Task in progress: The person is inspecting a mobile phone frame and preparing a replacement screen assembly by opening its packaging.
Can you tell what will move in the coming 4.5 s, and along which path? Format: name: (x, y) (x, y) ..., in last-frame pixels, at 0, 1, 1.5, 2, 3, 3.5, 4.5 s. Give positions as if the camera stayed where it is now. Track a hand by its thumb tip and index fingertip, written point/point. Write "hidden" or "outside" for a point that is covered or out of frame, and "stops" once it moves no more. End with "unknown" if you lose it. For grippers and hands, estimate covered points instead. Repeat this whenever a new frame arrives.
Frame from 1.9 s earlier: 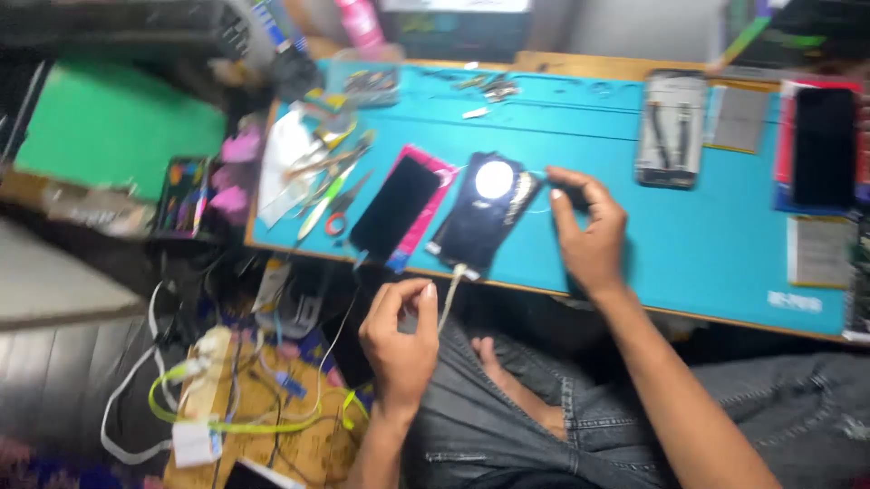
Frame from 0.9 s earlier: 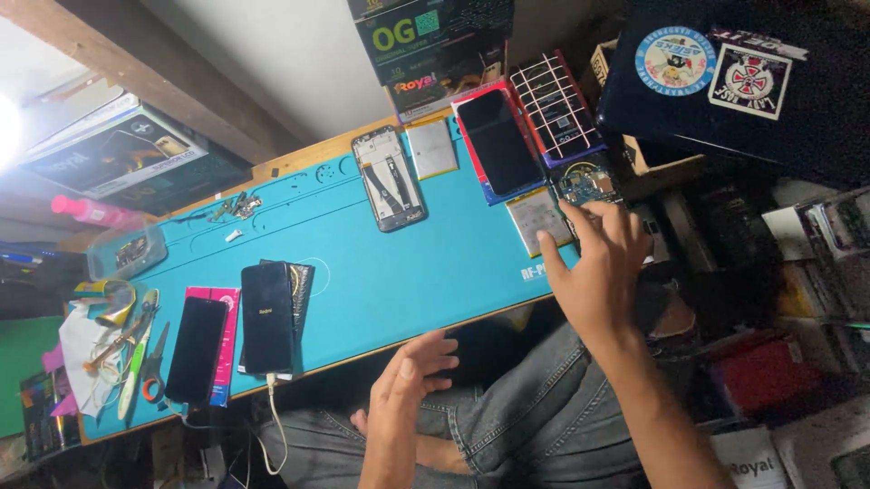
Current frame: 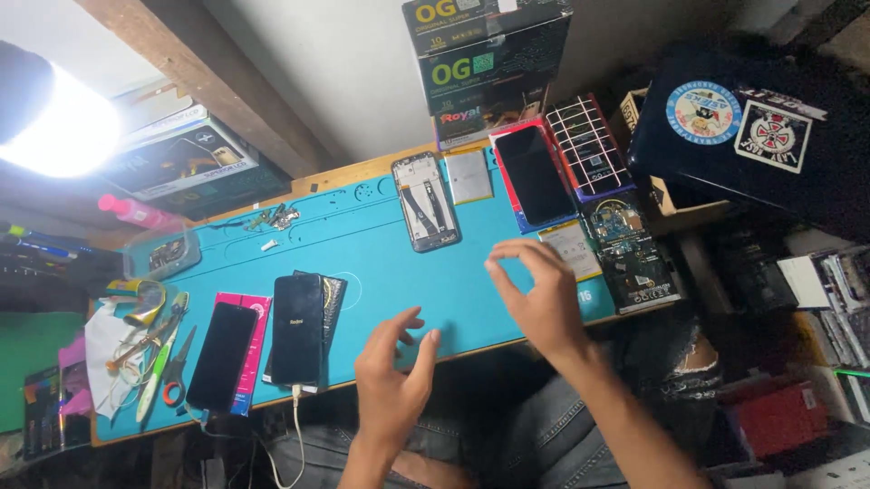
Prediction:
black OG cardboard box: (487, 23) (487, 23) (487, 23) (487, 23) (481, 19) (487, 106) (447, 324)
left hand: (434, 336)/(423, 311) (435, 317)/(418, 300) (435, 317)/(420, 300) (431, 322)/(415, 306) (427, 327)/(415, 310) (425, 327)/(413, 312) (429, 378)/(424, 308)
right hand: (491, 262)/(492, 259) (512, 187)/(541, 160) (511, 188)/(550, 148) (507, 184)/(548, 159) (496, 22)/(507, 69) (506, 131)/(500, 123) (501, 316)/(478, 261)

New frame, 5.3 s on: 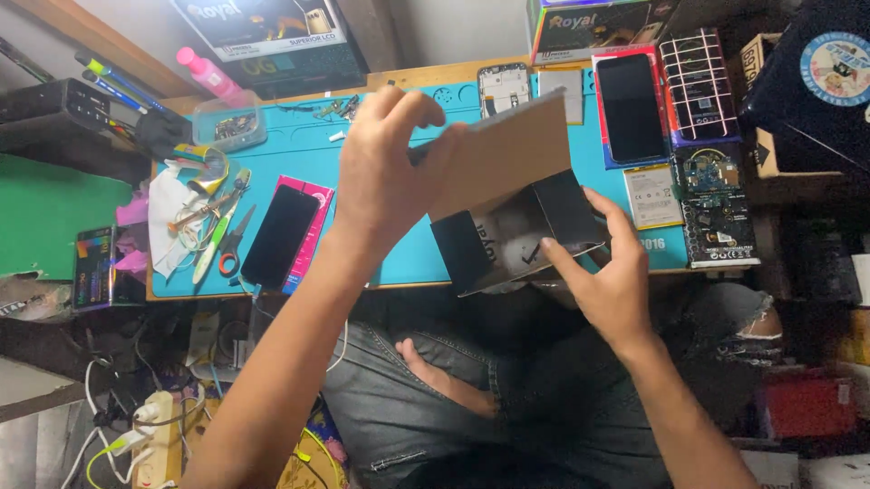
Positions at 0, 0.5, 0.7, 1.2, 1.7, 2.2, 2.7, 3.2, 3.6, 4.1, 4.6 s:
black OG cardboard box: (517, 217) (507, 219) (504, 223) (499, 212) (522, 222) (505, 215) (525, 227) (515, 228) (524, 229) (545, 225) outside
left hand: (459, 127)/(437, 128) (435, 227)/(418, 130) (414, 246)/(395, 182) (410, 255)/(412, 231) (419, 245)/(408, 193) (417, 188)/(423, 183) (470, 260)/(455, 212) (484, 289)/(488, 228) (487, 288)/(495, 236) (515, 287)/(508, 183) (643, 25)/outside
right hand: (551, 241)/(584, 191) (613, 205)/(626, 172) (606, 204)/(583, 195) (489, 209)/(487, 171) (569, 220)/(601, 175) (556, 229)/(565, 208) (512, 274)/(540, 243) (589, 244)/(582, 215) (594, 242)/(579, 228) (627, 228)/(600, 199) (630, 207)/(618, 178)

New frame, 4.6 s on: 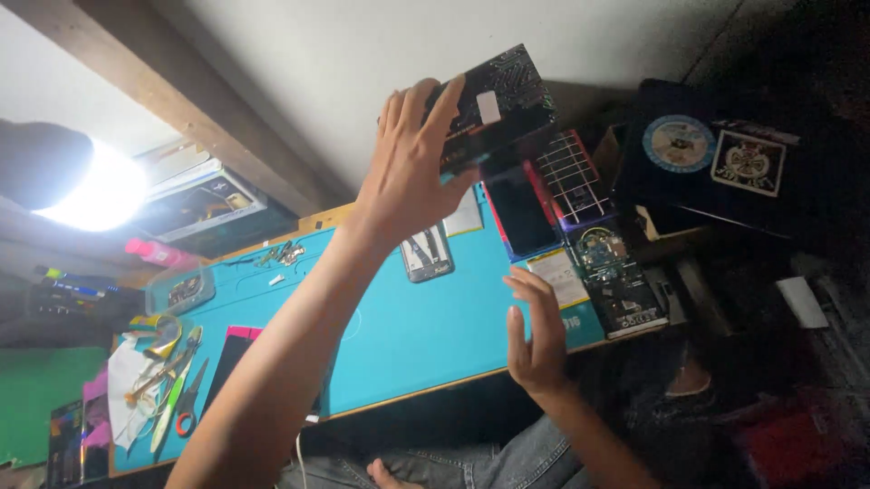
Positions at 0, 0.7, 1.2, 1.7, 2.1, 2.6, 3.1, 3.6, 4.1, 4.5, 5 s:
black OG cardboard box: (492, 111) (455, 71) stops
phone screen frame with orange flex cable: (666, 293) (666, 293) (666, 293) (652, 290) (704, 306) (728, 369) (490, 404) (437, 448) outside outside (420, 360)
left hand: (478, 169)/(460, 80) (471, 145)/(468, 82) (490, 361)/(465, 318) (490, 358)/(467, 320) (490, 359)/(468, 322) (481, 368)/(467, 339) (485, 465)/(479, 400) (410, 478)/(430, 431) outside outside outside/(248, 482)
right hand: (516, 309)/(505, 282) (513, 305)/(504, 284) (725, 270)/(717, 267) (657, 305)/(670, 291) (707, 301)/(707, 272) (783, 403)/(685, 356) (507, 437)/(503, 369) (466, 446)/(451, 414) (387, 486)/(364, 448) (397, 473)/(372, 455) (429, 348)/(413, 331)

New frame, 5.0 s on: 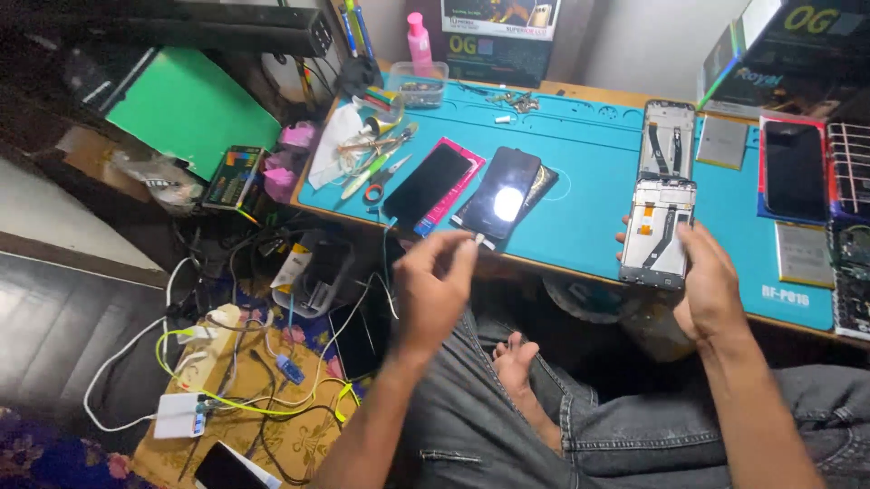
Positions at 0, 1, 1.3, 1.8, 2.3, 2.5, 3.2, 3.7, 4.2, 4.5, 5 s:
phone screen frame with orange flex cable: (658, 234) (644, 216) (654, 227) (653, 224) (648, 223) (646, 224) (646, 224) (641, 230) stops
curved metal tweezers: (390, 147) (406, 107) (621, 220) (652, 226) (644, 226) (640, 229) (638, 229) (634, 232) (633, 233) (635, 231) (635, 225)
left hand: (470, 244)/(474, 238) (406, 114)/(409, 110) (613, 225)/(620, 227) (655, 226)/(647, 225) (651, 226)/(642, 227) (648, 227)/(639, 228) (647, 228)/(639, 231) (641, 232)/(632, 236) (638, 231)/(628, 235) stops
right hand: (678, 225)/(652, 210) (643, 225)/(673, 188) (657, 234)/(679, 196) (665, 227)/(672, 189) (657, 228)/(664, 186) (657, 231)/(662, 189) (658, 228)/(661, 186) (650, 236)/(647, 199) stops

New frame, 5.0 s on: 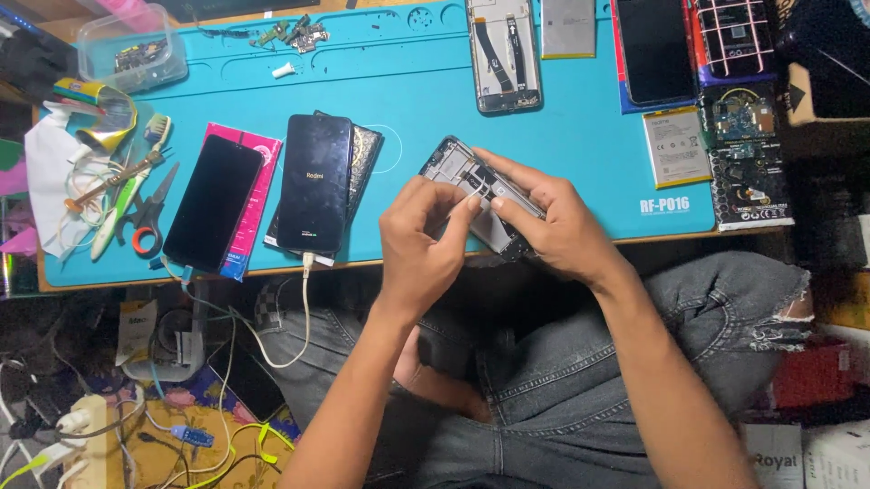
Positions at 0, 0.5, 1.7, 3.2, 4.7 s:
phone screen frame with orange flex cable: (481, 197) (482, 191) (480, 176) (492, 177) (472, 192)
curved metal tweezers: (474, 196) (480, 194) (490, 186) (495, 190) (457, 186)
left hand: (474, 197)/(467, 208) (482, 197)/(476, 204) (494, 186)/(487, 197) (501, 191)/(493, 200) (469, 200)/(463, 189)
right hand: (494, 206)/(473, 150) (492, 199)/(475, 141) (505, 184)/(491, 139) (508, 184)/(502, 124) (487, 206)/(475, 159)

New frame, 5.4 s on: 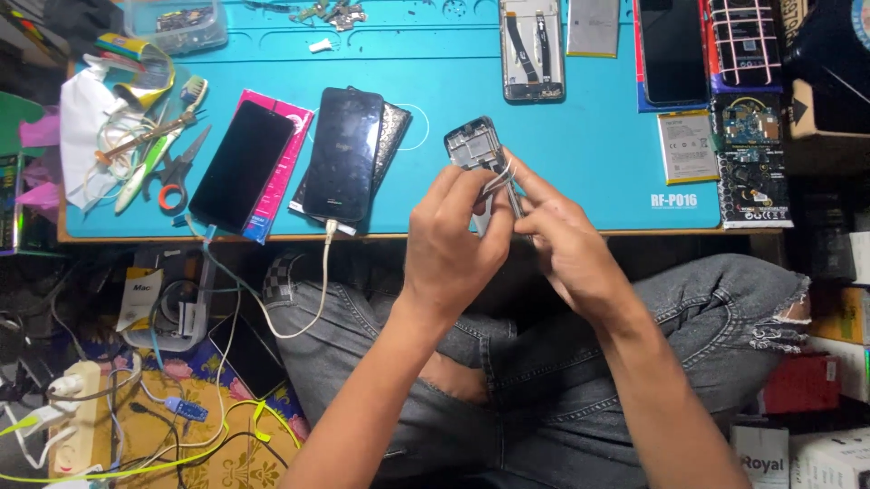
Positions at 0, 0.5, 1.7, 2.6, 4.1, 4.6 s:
phone screen frame with orange flex cable: (485, 173) (471, 197) (529, 146) (534, 131) stops
curved metal tweezers: (496, 182) (478, 205) (544, 163) (544, 147) stops
left hand: (498, 193)/(498, 185) (478, 221)/(478, 214) (538, 167)/(537, 164) (539, 152)/(536, 158) stops
right hand: (524, 220)/(507, 148) (510, 237)/(487, 179) (562, 139)/(531, 107) (546, 149)/(544, 97) (549, 148)/(540, 98) (549, 151)/(547, 104)

